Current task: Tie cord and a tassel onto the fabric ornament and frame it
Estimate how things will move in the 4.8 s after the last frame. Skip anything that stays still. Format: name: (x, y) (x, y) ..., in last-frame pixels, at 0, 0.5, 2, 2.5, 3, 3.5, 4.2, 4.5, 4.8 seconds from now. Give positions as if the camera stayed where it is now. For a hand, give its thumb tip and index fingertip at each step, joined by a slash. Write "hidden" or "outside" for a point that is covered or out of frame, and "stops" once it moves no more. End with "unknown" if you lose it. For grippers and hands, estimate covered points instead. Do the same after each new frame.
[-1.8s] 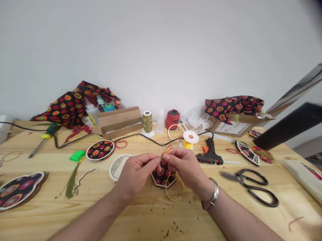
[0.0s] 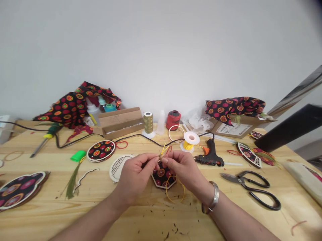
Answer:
left hand: (157, 158)/(160, 165) (157, 158)/(158, 166) (161, 163)/(166, 168) (161, 163)/(163, 171) (158, 159)/(163, 159) (159, 160)/(163, 162) (162, 163)/(166, 165) (162, 162)/(163, 173) (161, 160)/(161, 171)
right hand: (160, 159)/(161, 166) (160, 163)/(156, 169) (168, 165)/(166, 167) (168, 158)/(167, 163) (158, 164)/(159, 170) (159, 163)/(160, 169) (164, 156)/(169, 164) (164, 155)/(169, 164) (166, 154)/(169, 162)

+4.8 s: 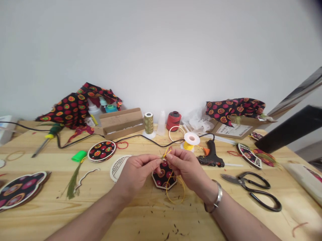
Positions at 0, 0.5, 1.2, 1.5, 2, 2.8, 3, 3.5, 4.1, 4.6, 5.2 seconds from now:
left hand: (162, 160)/(162, 171) (161, 161)/(163, 170) (159, 156)/(158, 166) (157, 156)/(157, 166) (157, 156)/(157, 167) (163, 165)/(166, 171) (158, 158)/(160, 167) (156, 156)/(158, 168) (159, 159)/(163, 165) (167, 170)/(169, 181) (157, 157)/(159, 166)
right hand: (166, 154)/(170, 163) (163, 158)/(165, 164) (162, 164)/(159, 167) (164, 167)/(160, 173) (166, 169)/(162, 174) (168, 157)/(167, 162) (165, 160)/(164, 164) (165, 165)/(162, 174) (167, 168)/(163, 171) (169, 161)/(165, 165) (166, 164)/(165, 173)

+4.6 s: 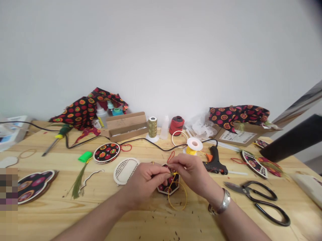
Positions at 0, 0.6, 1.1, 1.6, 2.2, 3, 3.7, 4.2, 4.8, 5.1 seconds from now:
yellow cord: (172, 181) (171, 183) (171, 184) (171, 184) (172, 181) (171, 183) (170, 187) (172, 181) stops
left hand: (170, 174)/(172, 185) (160, 161)/(162, 170) (159, 161)/(161, 171) (161, 163)/(163, 171) (168, 173)/(173, 178) (160, 160)/(160, 172) (161, 165)/(166, 167) (167, 173)/(172, 179) (163, 159)/(163, 171) (164, 162)/(165, 173)
right hand: (172, 165)/(168, 169) (168, 168)/(167, 177) (169, 169)/(170, 177) (169, 171)/(173, 181) (174, 167)/(168, 170) (167, 168)/(165, 179) (170, 175)/(166, 174) (172, 165)/(165, 168) (167, 164)/(164, 162) (165, 163)/(163, 169)

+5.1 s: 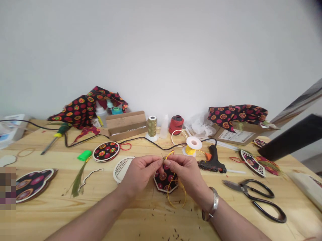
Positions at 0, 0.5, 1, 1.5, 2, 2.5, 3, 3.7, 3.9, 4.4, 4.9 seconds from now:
yellow cord: (172, 179) (172, 178) (172, 178) (171, 181) (171, 180) (171, 181) (169, 184) (169, 187) (169, 187) (170, 182) (171, 179)
right hand: (164, 161)/(163, 168) (166, 161)/(166, 167) (165, 161)/(165, 167) (163, 161)/(163, 166) (164, 160)/(166, 168) (165, 163)/(164, 169) (167, 165)/(162, 166) (165, 168)/(160, 163) (165, 170)/(159, 161) (165, 163)/(162, 161) (172, 159)/(168, 160)

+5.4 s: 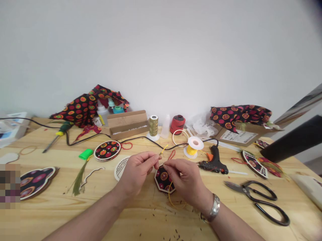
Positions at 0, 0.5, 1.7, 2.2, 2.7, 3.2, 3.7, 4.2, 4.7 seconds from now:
left hand: (160, 155)/(159, 165) (163, 159)/(161, 172) (172, 172)/(168, 186) (171, 170)/(169, 183) (171, 170)/(169, 184) (169, 169)/(168, 182) (162, 159)/(163, 170) stops
right hand: (167, 167)/(163, 169) (168, 162)/(165, 165) (167, 166)/(168, 168) (167, 166)/(169, 168) (167, 165)/(169, 166) (168, 163)/(169, 166) (168, 165)/(164, 170) (166, 168)/(162, 176) (166, 168)/(161, 178)

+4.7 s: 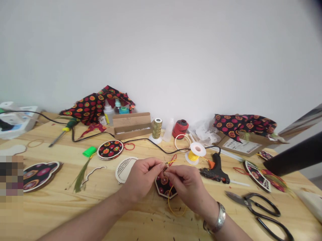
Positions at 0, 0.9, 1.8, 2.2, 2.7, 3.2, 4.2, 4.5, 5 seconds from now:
left hand: (165, 164)/(166, 175) (164, 163)/(162, 175) (164, 163)/(164, 173) (171, 180)/(169, 191) (167, 165)/(165, 176) (168, 165)/(166, 178) (168, 168)/(172, 168) (167, 169)/(172, 171) (165, 164)/(167, 173)
right hand: (168, 172)/(162, 181) (166, 175)/(166, 188) (171, 175)/(163, 178) (175, 169)/(171, 175) (170, 168)/(170, 167) (169, 166)/(168, 170) (170, 165)/(170, 169) (170, 165)/(172, 170) (168, 166)/(165, 169)

